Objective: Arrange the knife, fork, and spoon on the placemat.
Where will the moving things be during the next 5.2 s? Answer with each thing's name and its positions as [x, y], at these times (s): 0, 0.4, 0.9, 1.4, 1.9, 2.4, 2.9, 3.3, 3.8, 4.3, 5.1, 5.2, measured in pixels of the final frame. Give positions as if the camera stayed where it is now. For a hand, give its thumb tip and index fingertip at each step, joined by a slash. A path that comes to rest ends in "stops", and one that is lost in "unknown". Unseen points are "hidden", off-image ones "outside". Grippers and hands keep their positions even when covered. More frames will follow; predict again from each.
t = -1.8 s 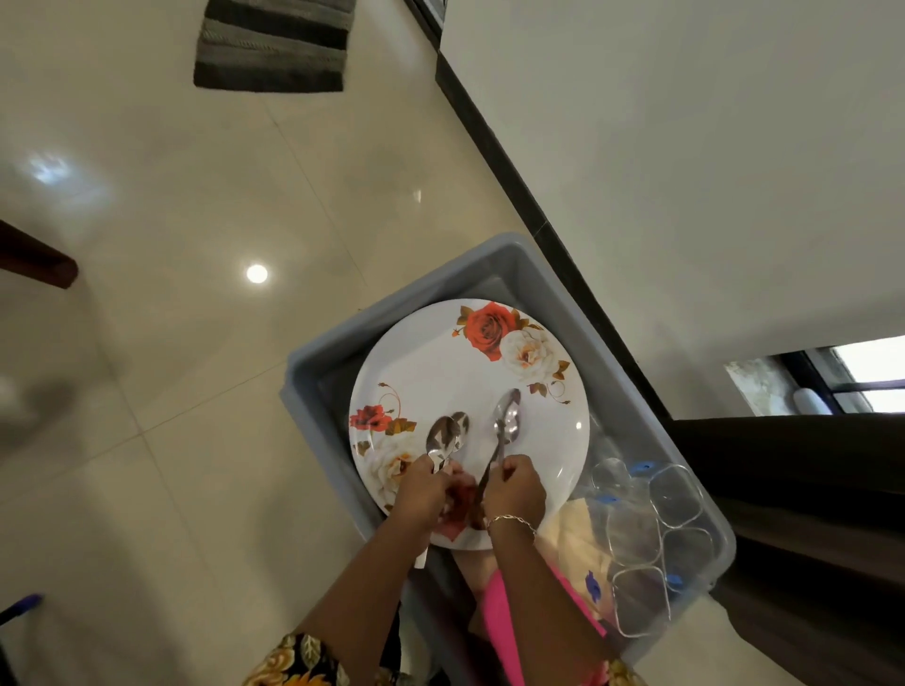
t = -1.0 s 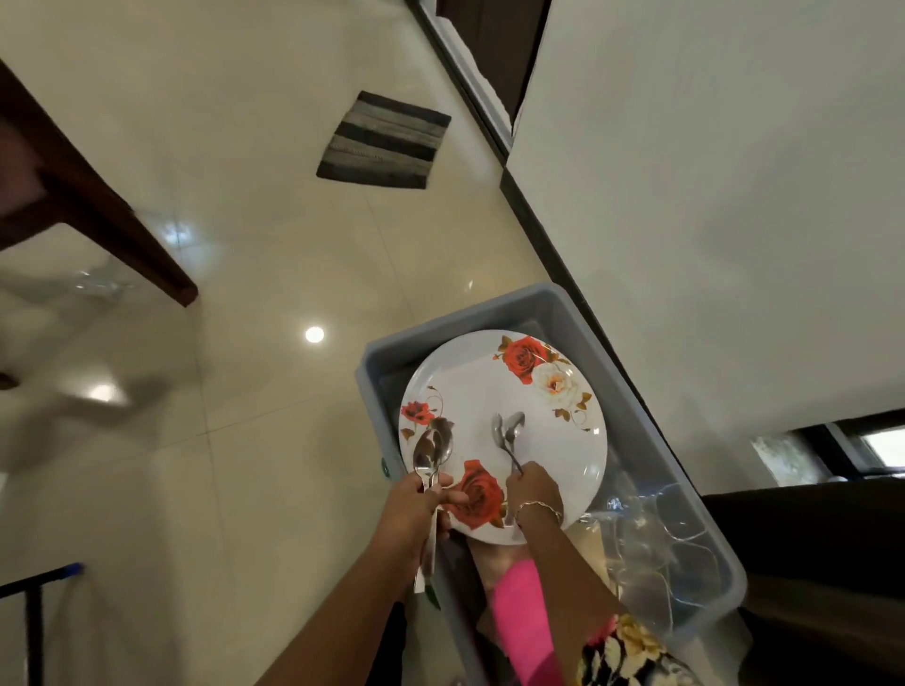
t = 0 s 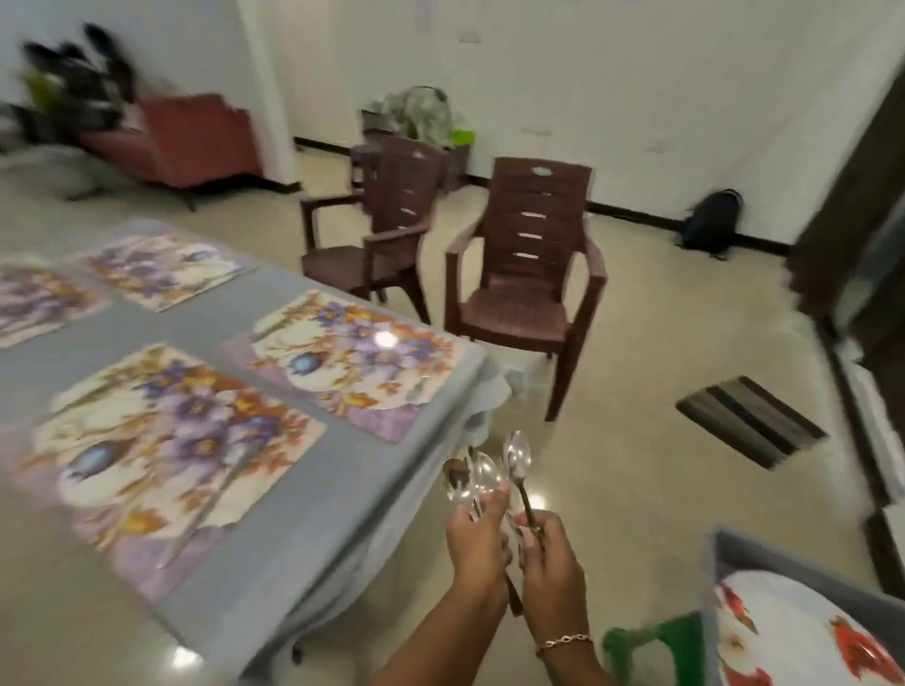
steel spoon: [523, 488] [202, 529] [152, 497] [238, 495] [232, 504] [242, 489] stops
steel spoon: [492, 509] [173, 521] [124, 487] [169, 459] [170, 453] [48, 400] outside outside [9, 336] hidden hidden hidden
steel spoon: [471, 516] [139, 541] [91, 497] [142, 460] [150, 451] [22, 403] outside outside outside outside outside outside
steel spoon: [470, 516] [137, 542] [89, 498] [142, 460] [150, 451] [21, 403] outside outside outside outside outside outside
left hand: [506, 488]/[506, 497] [180, 536]/[173, 531] [123, 496]/[117, 489] [165, 468]/[162, 458] [162, 455]/[169, 455] [48, 403]/[37, 396] outside outside outside outside outside outside
right hand: [525, 531]/[514, 526] [199, 553]/[181, 571] [119, 512]/[123, 509] [218, 503]/[212, 500] [223, 499]/[212, 498] [30, 409]/[25, 405] outside outside [11, 347]/outside outside outside outside

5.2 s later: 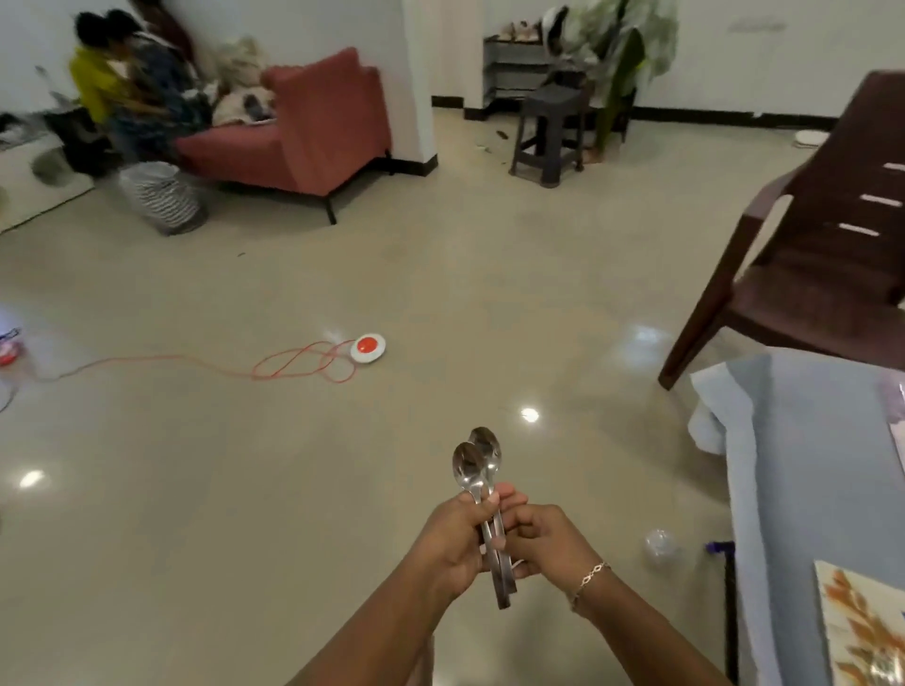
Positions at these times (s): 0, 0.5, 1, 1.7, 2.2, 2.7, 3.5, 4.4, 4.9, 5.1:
steel spoon: [496, 505] [513, 339] [662, 225] [858, 206] outside outside outside outside stops
steel spoon: [484, 519] [505, 353] [653, 238] [849, 213] outside outside outside outside outside outside
left hand: [497, 498]/[515, 492] [514, 327]/[530, 335] [666, 219]/[680, 223] [872, 204]/[879, 202] outside outside outside outside outside outside
right hand: [491, 543]/[491, 540] [501, 361]/[495, 353] [645, 241]/[646, 233] [827, 214]/[839, 204] outside outside outside outside outside outside

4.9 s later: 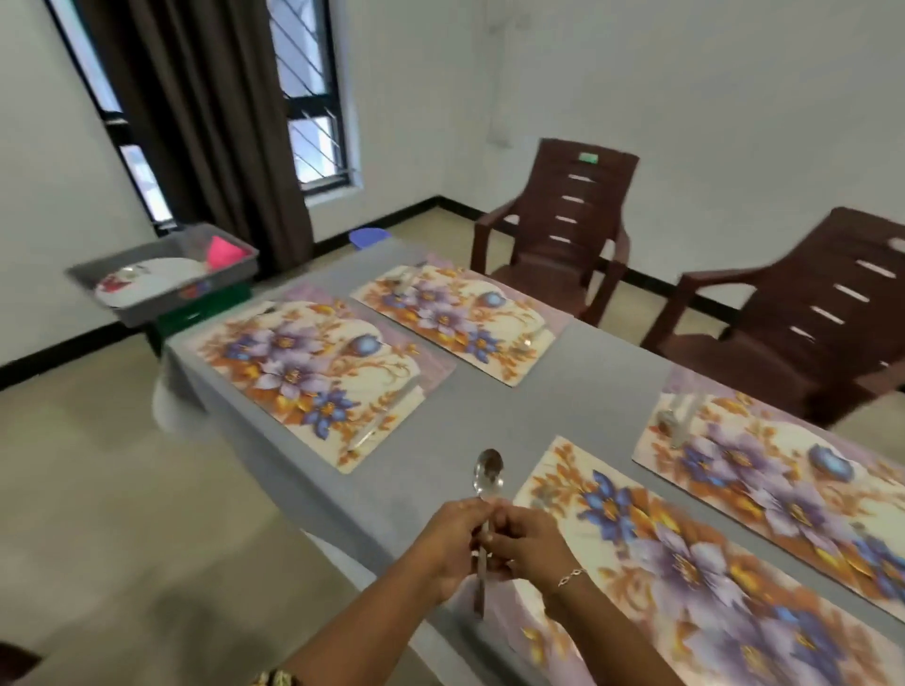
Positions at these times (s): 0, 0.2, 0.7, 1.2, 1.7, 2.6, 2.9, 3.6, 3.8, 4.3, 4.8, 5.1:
steel spoon: [484, 523] [415, 455] [409, 422] [399, 410] [397, 415] [397, 415] [397, 415] [392, 418] [392, 417] [390, 425] [384, 433] [383, 424]
floral placemat: [320, 371] [320, 371] [320, 371] [320, 371] [352, 394] [374, 412] [382, 418] [361, 413] stops
steel table knife: [383, 416] [383, 416] [383, 416] [383, 416] [383, 416] [383, 416] [383, 416] [383, 416] [383, 416] [376, 424] [369, 429] [362, 419]
left hand: [494, 503]/[518, 515] [385, 435]/[392, 442] [300, 383]/[304, 380] [283, 353]/[293, 351] [263, 366]/[285, 343] [233, 326]/[251, 329] [237, 334]/[256, 327] [290, 416]/[328, 406] [330, 429]/[356, 428] [344, 447]/[362, 444] [328, 450]/[351, 444] [335, 438]/[356, 433]
right hand: [482, 541]/[478, 545] [405, 467]/[406, 468] [397, 426]/[399, 424] [388, 386]/[387, 391] [291, 391]/[332, 384] [287, 387]/[328, 374] [286, 388]/[328, 379] [343, 431]/[381, 420] [353, 428]/[385, 404] [361, 443]/[387, 414] [351, 452]/[381, 423] [355, 449]/[390, 423]

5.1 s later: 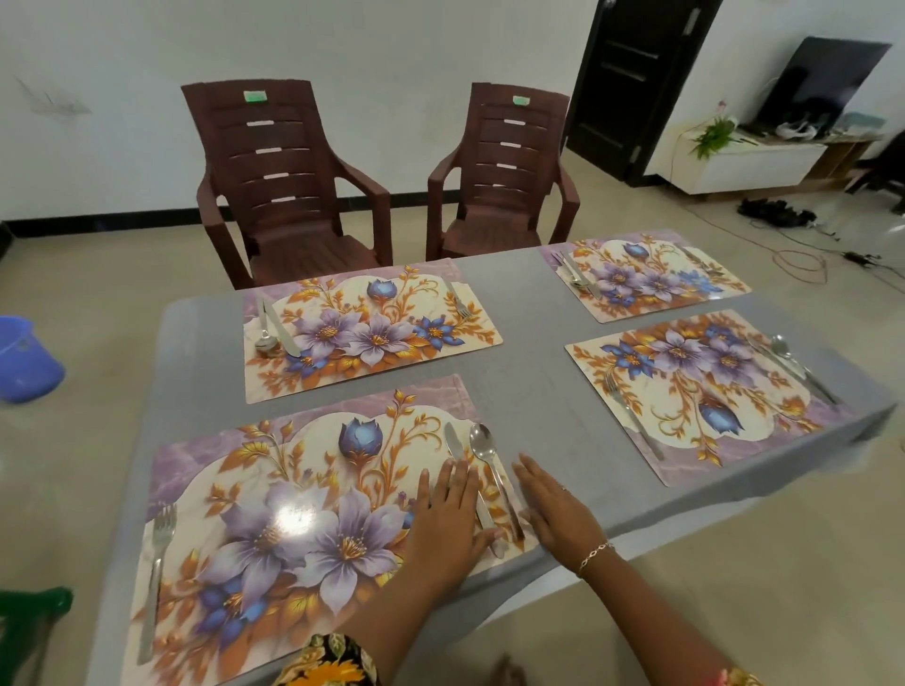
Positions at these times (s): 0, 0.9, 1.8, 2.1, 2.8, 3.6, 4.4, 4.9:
left hand: [502, 516]/[470, 499] [684, 441]/[652, 393] [756, 385]/[705, 376] [826, 388]/[771, 388] [841, 388]/[770, 376] [730, 416]/[680, 398] [738, 406]/[683, 406] [835, 380]/[766, 355]
right hand: [516, 503]/[513, 452] [729, 459]/[719, 435] [800, 387]/[786, 366] [809, 380]/[786, 371] [823, 363]/[787, 381] [793, 429]/[760, 395] [793, 427]/[765, 405] [818, 392]/[784, 376]

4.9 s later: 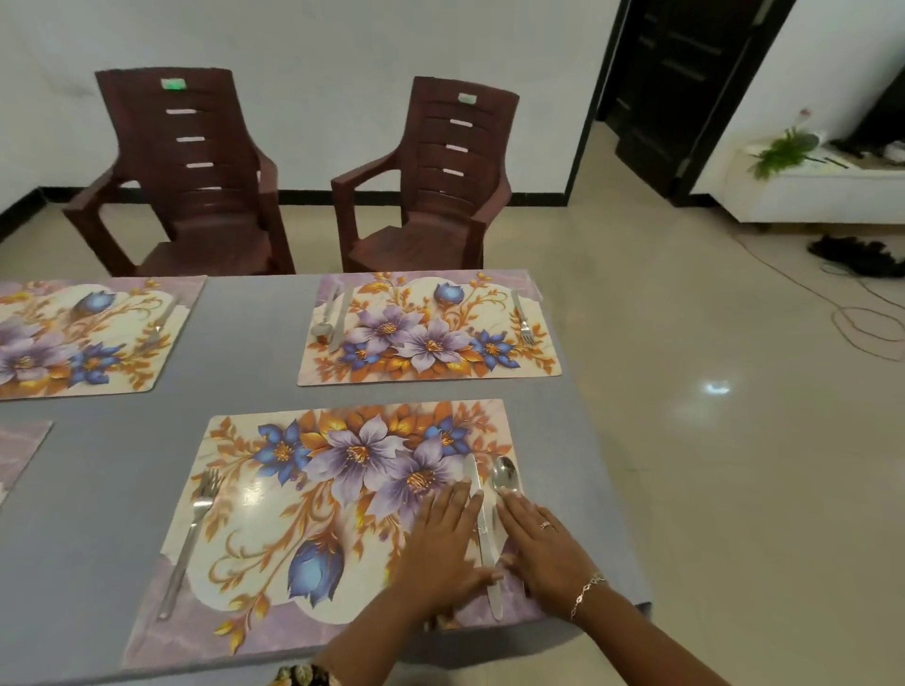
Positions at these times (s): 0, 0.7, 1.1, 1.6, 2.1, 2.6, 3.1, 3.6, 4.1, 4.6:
left hand: [507, 549]/[469, 478] [722, 467]/[675, 456] [748, 394]/[702, 385] [616, 268]/[587, 274] [498, 217]/[482, 246] [447, 251]/[444, 296] [437, 266]/[429, 315] [425, 273]/[417, 297] [430, 276]/[422, 303] [349, 276]/[344, 320]
right hand: [497, 557]/[491, 514] [755, 518]/[751, 484] [790, 446]/[784, 403] [645, 287]/[633, 259] [526, 223]/[507, 216] [442, 251]/[425, 252] [436, 283]/[414, 310] [422, 278]/[407, 308] [422, 276]/[410, 303] [338, 313]/[335, 325]

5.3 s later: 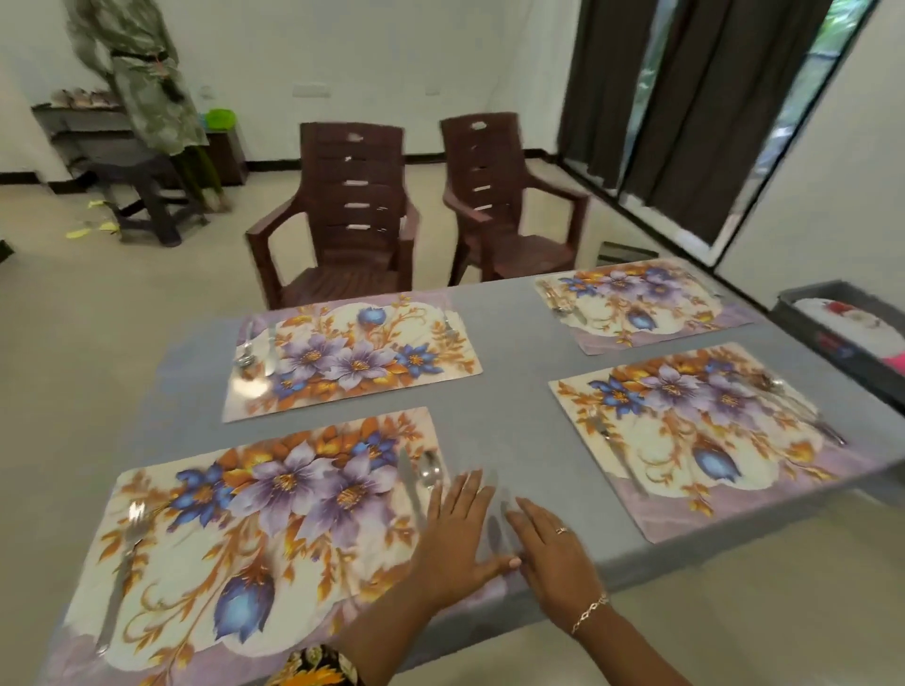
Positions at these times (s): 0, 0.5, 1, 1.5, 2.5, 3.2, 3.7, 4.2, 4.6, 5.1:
steel spoon: [792, 400] [792, 400] [792, 400] [792, 400] [811, 402] stops
steel table knife: [785, 410] [785, 410] [785, 410] [785, 410] [798, 407] [792, 406] [822, 406] [825, 396] stops
left hand: [526, 543]/[492, 477] [682, 480]/[651, 470] [781, 479]/[727, 464] [774, 510]/[736, 452] [814, 437]/[789, 409] [815, 443]/[782, 447] [861, 433]/[781, 403] [854, 426]/[772, 398] [705, 435]/[615, 437] [696, 430]/[646, 434]
right hand: [510, 562]/[503, 517] [713, 513]/[709, 483] [770, 467]/[761, 444] [786, 494]/[759, 456] [820, 414]/[793, 383] [827, 432]/[795, 405] [824, 437]/[798, 396] [811, 441]/[789, 401] [784, 451]/[749, 410] [807, 451]/[785, 412]

